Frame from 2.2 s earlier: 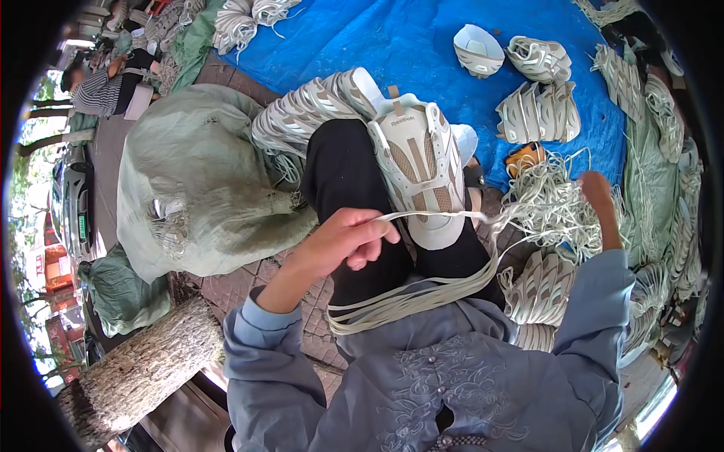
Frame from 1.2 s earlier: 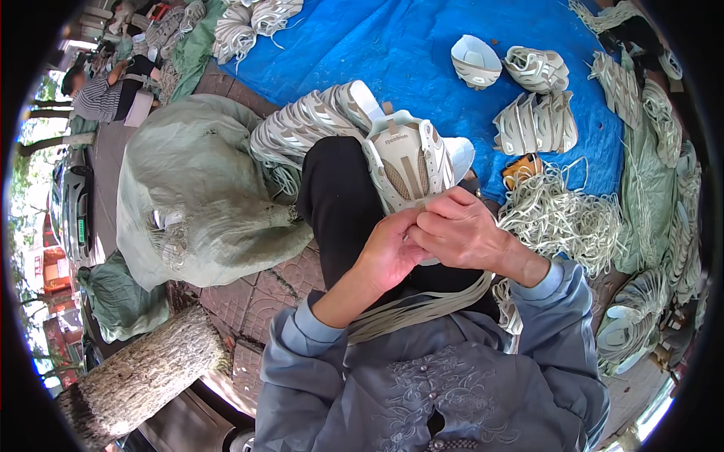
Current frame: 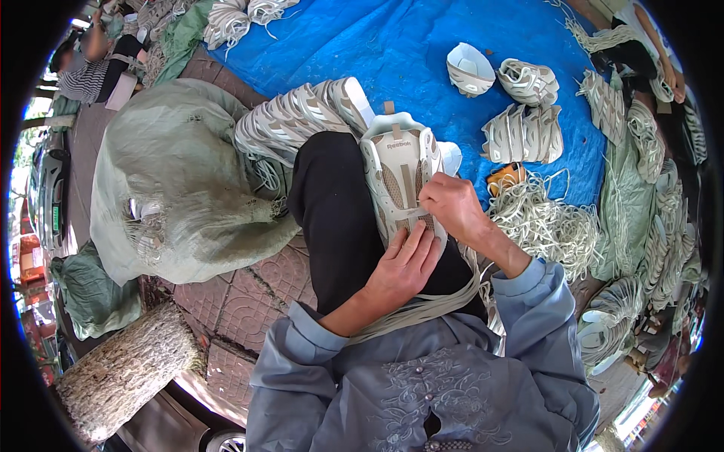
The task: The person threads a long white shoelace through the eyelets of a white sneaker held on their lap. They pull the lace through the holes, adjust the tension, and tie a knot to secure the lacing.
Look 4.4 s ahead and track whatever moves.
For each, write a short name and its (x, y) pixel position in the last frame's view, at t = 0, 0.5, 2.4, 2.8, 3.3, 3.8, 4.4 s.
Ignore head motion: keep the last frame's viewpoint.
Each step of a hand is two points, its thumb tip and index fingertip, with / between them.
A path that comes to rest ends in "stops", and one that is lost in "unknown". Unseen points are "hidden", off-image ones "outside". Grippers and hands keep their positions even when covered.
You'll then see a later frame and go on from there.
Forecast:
long white shoelace: (455, 228) (447, 220) (444, 220) (445, 221) (407, 202) (415, 202) (372, 207)
left hand: (426, 264)/(434, 239) (428, 262)/(436, 241) (414, 252)/(424, 235) (395, 210)/(395, 206) (400, 204)/(390, 200) (405, 198)/(406, 200) (63, 277)/(62, 264)
right hand: (428, 201)/(429, 198) (430, 204)/(431, 199) (419, 200)/(417, 196) (415, 196)/(413, 192) (410, 199)/(407, 193) (418, 205)/(413, 185) (487, 186)/(487, 185)

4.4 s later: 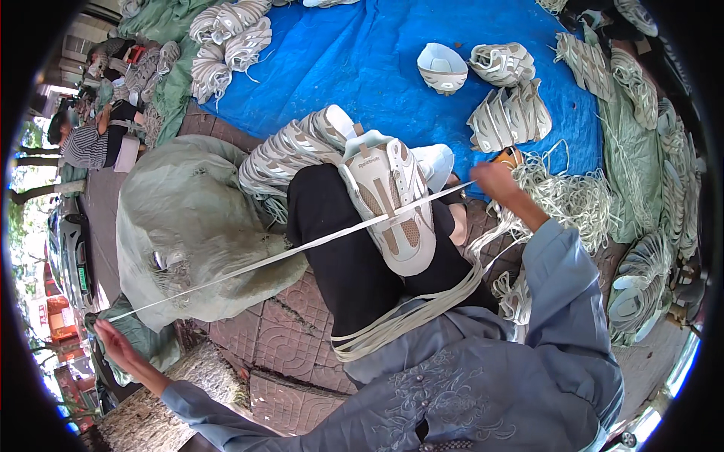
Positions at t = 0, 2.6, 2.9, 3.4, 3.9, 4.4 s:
long white shoelace: (368, 224) hidden hidden (408, 191) (398, 210) (395, 214)

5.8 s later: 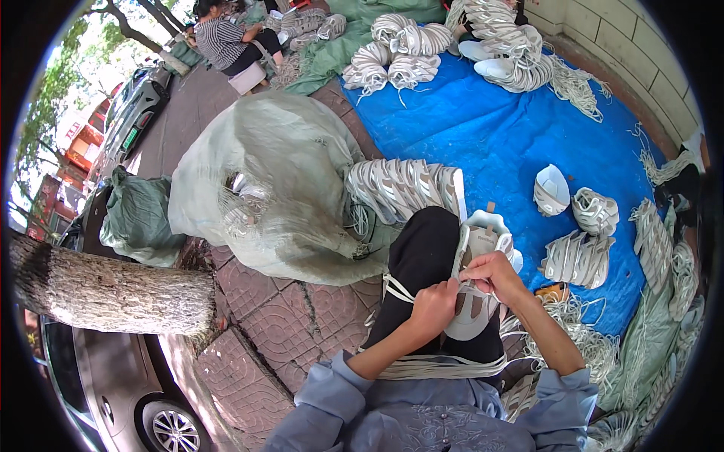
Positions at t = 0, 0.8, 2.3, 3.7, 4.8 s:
left hand: (451, 289)/(449, 288) (455, 281)/(462, 268) (451, 294)/(445, 293) stops
right hand: (467, 273)/(467, 278) (474, 277)/(474, 283) (467, 288)/(469, 288) (457, 292)/(458, 293) (461, 292)/(464, 290)

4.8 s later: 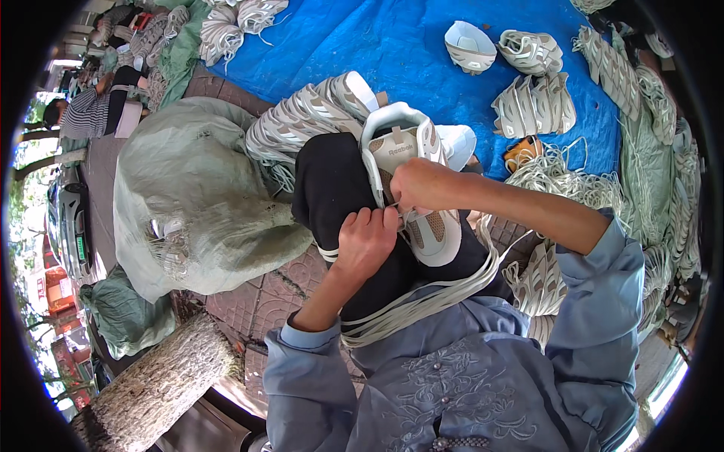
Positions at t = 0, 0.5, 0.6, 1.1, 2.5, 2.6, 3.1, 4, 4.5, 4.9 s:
long white shoelace: (412, 212) (421, 202) stops
left hand: (393, 222)/(385, 223) (410, 207)/(396, 210) (410, 201)/(403, 204) (416, 175)/(423, 178) (446, 182)/(442, 187) (448, 181)/(444, 185) (447, 183)/(444, 190) (438, 187)/(436, 191) (441, 182)/(435, 181) (441, 181)/(433, 190)
right hand: (409, 209)/(412, 204) (414, 194)/(421, 188) (417, 194)/(422, 188) (442, 205)/(437, 201) (459, 193)/(459, 193) (460, 191)/(460, 191) (455, 197)/(457, 192) (453, 197)/(462, 188) (455, 192)/(461, 183) (454, 193)/(465, 191)

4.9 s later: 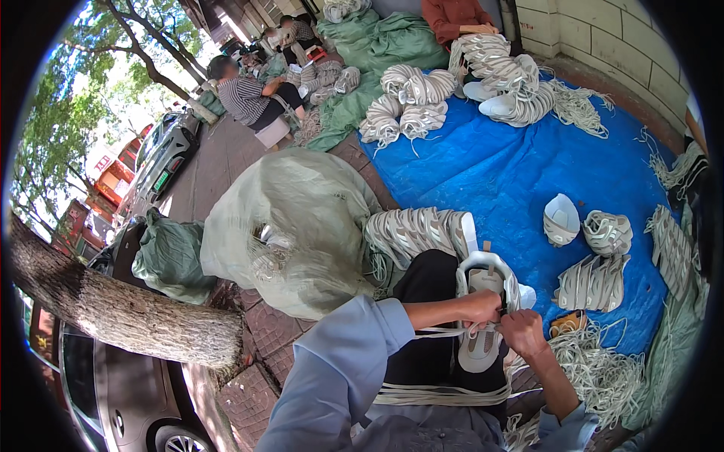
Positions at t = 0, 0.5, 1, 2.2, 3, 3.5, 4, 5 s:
long white shoelace: (475, 329) (474, 322) (480, 317) (476, 322) (475, 316) (475, 280) (483, 316) (496, 298)
left hand: (494, 317)/(486, 322) (460, 272)/(463, 278) (478, 274)/(489, 272) (484, 300)/(495, 287) (475, 266)/(481, 266) (408, 56)/(418, 60) (456, 373)/(471, 354) (439, 323)/(444, 326)
right hand: (499, 329)/(507, 329) (494, 331)/(497, 315) (484, 295)/(487, 292) (483, 295)/(481, 299) (479, 289)/(482, 278) (471, 303)/(461, 290) (486, 255)/(481, 263) (522, 174)/(517, 184)

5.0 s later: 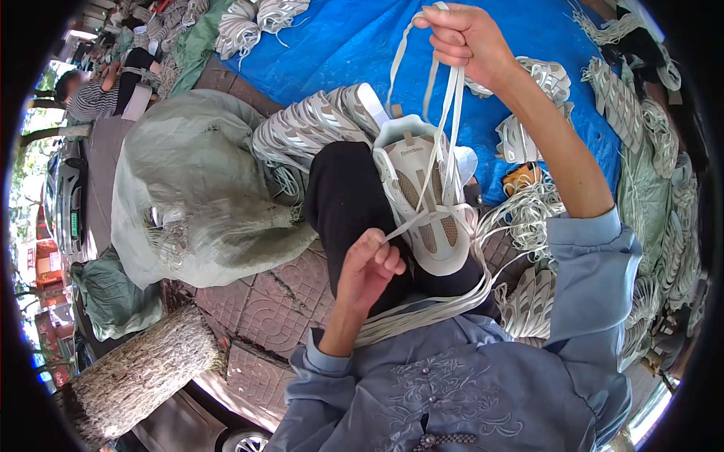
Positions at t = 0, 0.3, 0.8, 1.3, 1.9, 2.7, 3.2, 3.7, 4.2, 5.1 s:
long white shoelace: (439, 186) (436, 190) (435, 197) (434, 204) (432, 204) (433, 209) (438, 206) (431, 207) stops
left hand: (373, 238)/(380, 240) (367, 248)/(366, 242) (374, 237)/(377, 226) (362, 245)/(368, 220) (364, 231)/(363, 215) (412, 131)/(425, 141) (408, 131)/(422, 142) (402, 131)/(418, 141) (414, 127)/(423, 143) (455, 284)/(462, 250)
right hand: (426, 11)/(421, 25) (422, 17)/(417, 33) (431, 27)/(422, 44) (436, 18)/(423, 36) (402, 10)/(392, 31) (469, 235)/(465, 219) (514, 197)/(504, 174) (506, 201)/(503, 174) (483, 182)/(482, 165) (399, 137)/(401, 151)

